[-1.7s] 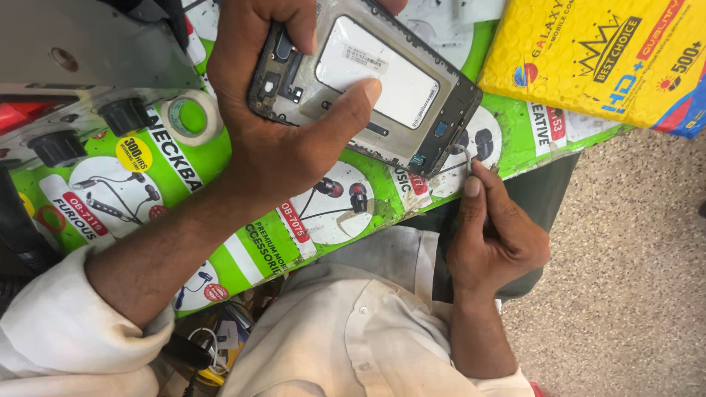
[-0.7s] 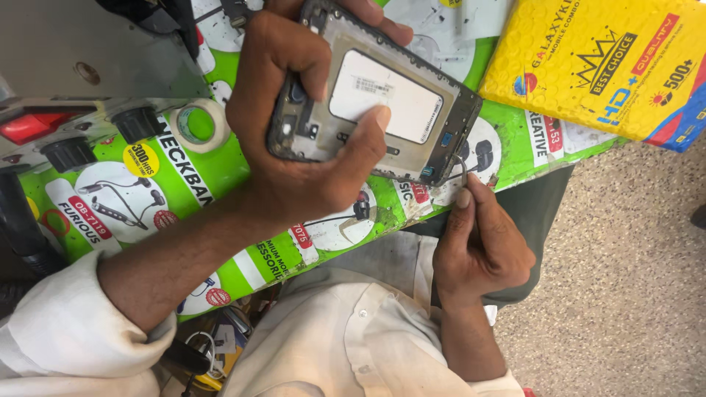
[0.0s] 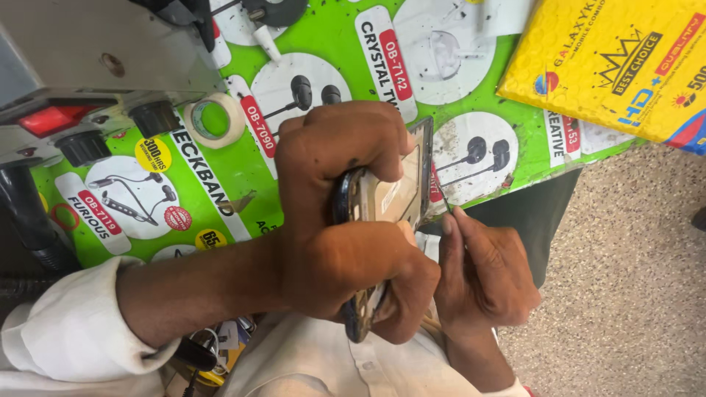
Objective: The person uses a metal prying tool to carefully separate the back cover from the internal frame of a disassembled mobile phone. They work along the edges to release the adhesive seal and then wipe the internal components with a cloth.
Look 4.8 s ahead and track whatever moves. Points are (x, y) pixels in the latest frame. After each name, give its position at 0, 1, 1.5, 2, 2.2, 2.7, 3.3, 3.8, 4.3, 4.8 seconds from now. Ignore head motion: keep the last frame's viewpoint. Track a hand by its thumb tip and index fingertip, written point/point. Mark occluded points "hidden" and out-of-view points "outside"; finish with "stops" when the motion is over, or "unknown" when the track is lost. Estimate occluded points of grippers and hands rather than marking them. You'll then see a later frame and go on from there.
disassembled phone frame: (388, 207) (397, 208) (397, 202) (398, 205) (399, 205) (402, 207) (398, 202) (394, 204) (393, 195) (392, 192)
curved metal tweezers: (456, 226) (457, 229) (460, 230) (458, 228) (458, 228) (461, 224) (462, 224) (464, 220) (463, 225) (465, 213)
left hand: (418, 254)/(396, 258) (434, 248)/(417, 247) (433, 245)/(405, 245) (438, 242)/(410, 247) (441, 245)/(409, 244) (439, 245)/(411, 248) (428, 247)/(407, 245) (428, 246)/(408, 242) (430, 235)/(405, 234) (439, 239)/(409, 231)
right hand: (451, 216)/(465, 208) (451, 212)/(466, 207) (446, 215)/(466, 205) (438, 233)/(466, 205) (446, 223)/(464, 206) (452, 213)/(466, 195) (450, 213)/(462, 195) (453, 209)/(463, 190) (450, 211)/(461, 194) (455, 205)/(467, 188)

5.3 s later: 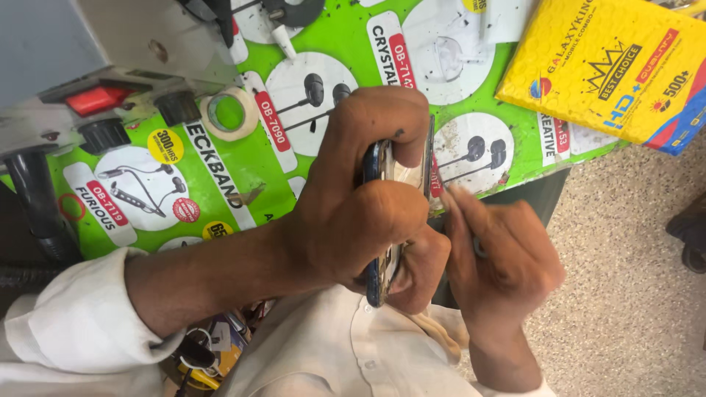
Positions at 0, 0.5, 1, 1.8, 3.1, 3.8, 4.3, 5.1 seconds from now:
disassembled phone frame: (397, 179) (394, 177) (395, 176) (398, 174) (434, 116) (441, 132) (446, 132) (449, 131)
curved metal tweezers: (460, 215) (456, 216) (452, 218) (453, 214) (519, 194) (548, 191) (551, 194) (542, 202)
left hand: (436, 223)/(409, 211) (428, 217)/(395, 203) (417, 205)/(399, 206) (424, 205)/(394, 204) (428, 173)/(414, 140) (448, 193)/(466, 123) (454, 193)/(467, 121) (454, 191)/(469, 119)
right hand: (449, 203)/(460, 186) (445, 199)/(457, 183) (443, 203)/(454, 189) (445, 199)/(458, 185) (508, 172)/(525, 156) (535, 172)/(548, 164) (539, 169)/(548, 162) (533, 179)/(546, 168)

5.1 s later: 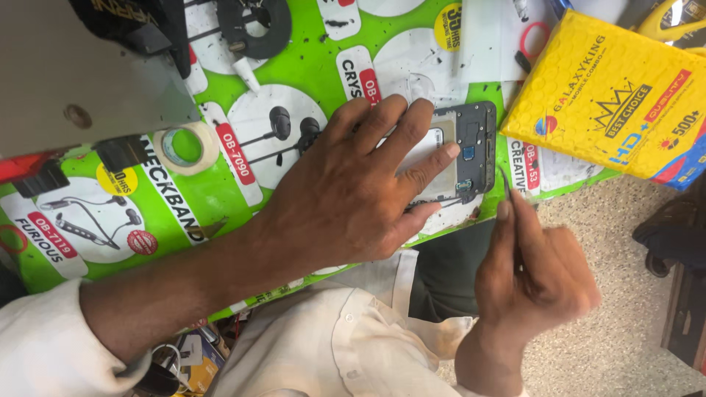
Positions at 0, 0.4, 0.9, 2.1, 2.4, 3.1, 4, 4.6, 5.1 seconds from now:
disassembled phone frame: (425, 156) (425, 151) (422, 158) (422, 159) (420, 158) (424, 159) (406, 131) (401, 135) (392, 140)
curved metal tweezers: (514, 226) (515, 234) (479, 215) (463, 217) (447, 215) (425, 237) (420, 235) (407, 261) (394, 259)
left hand: (429, 215)/(444, 145) (433, 207)/(450, 138) (399, 202)/(414, 101) (394, 196)/(418, 109) (402, 194)/(425, 87) (402, 193)/(446, 92) (399, 149)/(388, 50) (374, 164)/(378, 66) (375, 164)/(365, 69)
right hand: (507, 202)/(519, 193) (508, 214)/(521, 201) (475, 201)/(486, 179) (455, 208)/(468, 190) (440, 208)/(448, 191) (421, 224)/(425, 208) (418, 236)/(425, 220) (404, 251)/(410, 235) (409, 263)/(398, 232)

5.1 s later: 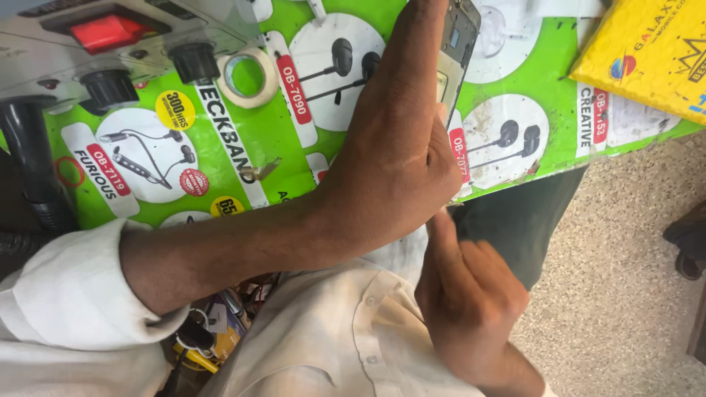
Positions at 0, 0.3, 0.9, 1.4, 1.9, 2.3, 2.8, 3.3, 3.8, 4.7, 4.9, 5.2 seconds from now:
disassembled phone frame: (445, 94) (442, 94) (446, 92) (444, 81) (444, 80) (444, 80) (434, 84) (416, 104) (423, 97) (432, 98) (433, 101) (438, 99)
curved metal tweezers: (431, 228) (432, 227) (443, 220) (453, 214) (446, 203) hidden hidden hidden hidden hidden hidden hidden
left hand: (421, 125)/(428, 9) (416, 125)/(423, 11) (415, 120)/(428, 16) (409, 106)/(427, 3) (414, 102)/outside (412, 100)/outside (417, 111)/outside (417, 106)/outside (420, 97)/outside (423, 99)/outside (427, 101)/outside (426, 106)/outside
right hand: (446, 234)/(439, 199) (443, 229)/(435, 209) (450, 242)/(442, 211) (445, 216)/(459, 194) (444, 218)/(452, 187) (445, 230)/(439, 188) (445, 235)/(437, 185) (425, 209)/(423, 172) (424, 198)/(432, 154) (425, 226)/(423, 184) (426, 234)/(422, 190) (429, 239)/(423, 196)

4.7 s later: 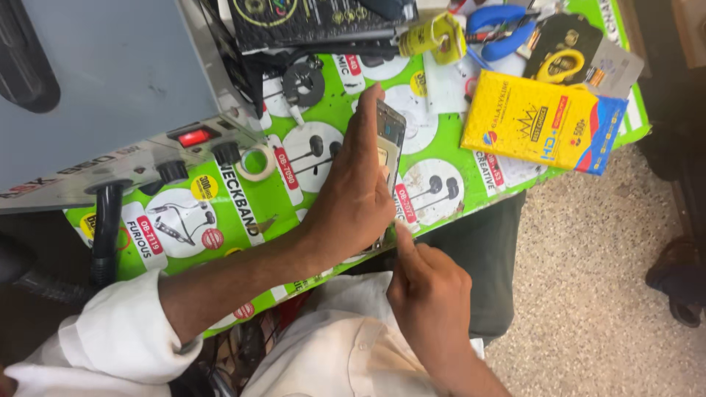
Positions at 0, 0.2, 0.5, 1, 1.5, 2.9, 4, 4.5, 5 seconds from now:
disassembled phone frame: (385, 171) (385, 172) (388, 171) (383, 153) (371, 139) (366, 139) (368, 150) (368, 155) (364, 156)
curved metal tweezers: hidden hidden hidden (410, 241) (428, 237) (413, 237) (481, 248) (485, 251) (478, 260)
left hand: (380, 172)/(370, 92) (383, 174)/(370, 93) (383, 177)/(373, 93) (383, 152)/(375, 73) (394, 117)/(402, 84) (376, 125)/(399, 104) (379, 127)/(389, 110) (385, 142)/(390, 120) (384, 141)/(390, 126)
right hand: (401, 275)/(393, 238) (403, 283)/(393, 243) (407, 287)/(394, 248) (411, 249)/(413, 222) (420, 231)/(423, 210) (410, 240)/(416, 223) (502, 275)/(481, 258) (469, 238)/(475, 236) (457, 243)/(467, 243)

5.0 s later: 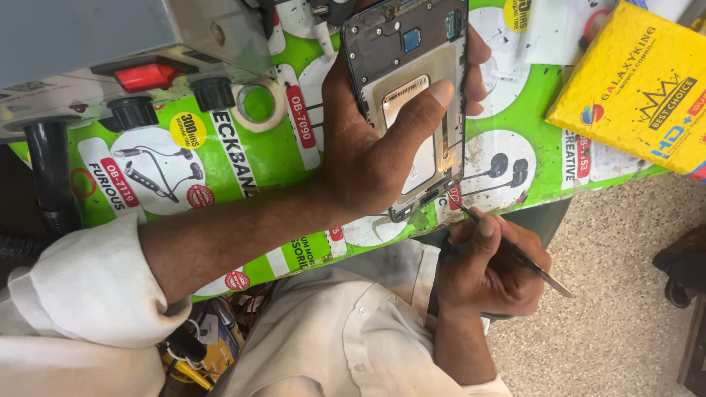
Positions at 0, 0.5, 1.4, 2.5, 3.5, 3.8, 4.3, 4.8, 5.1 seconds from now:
curved metal tweezers: (514, 247) (508, 254) (519, 239) (522, 235) (522, 239) (517, 242) (520, 247) (518, 240) (504, 248)
right hand: (494, 223)/(504, 224) (489, 224)/(500, 222) (501, 214)/(501, 213) (503, 208)/(510, 215) (506, 215)/(514, 222) (500, 207)/(511, 218) (502, 218)/(516, 225) (488, 209)/(504, 216) (488, 211)/(507, 218)

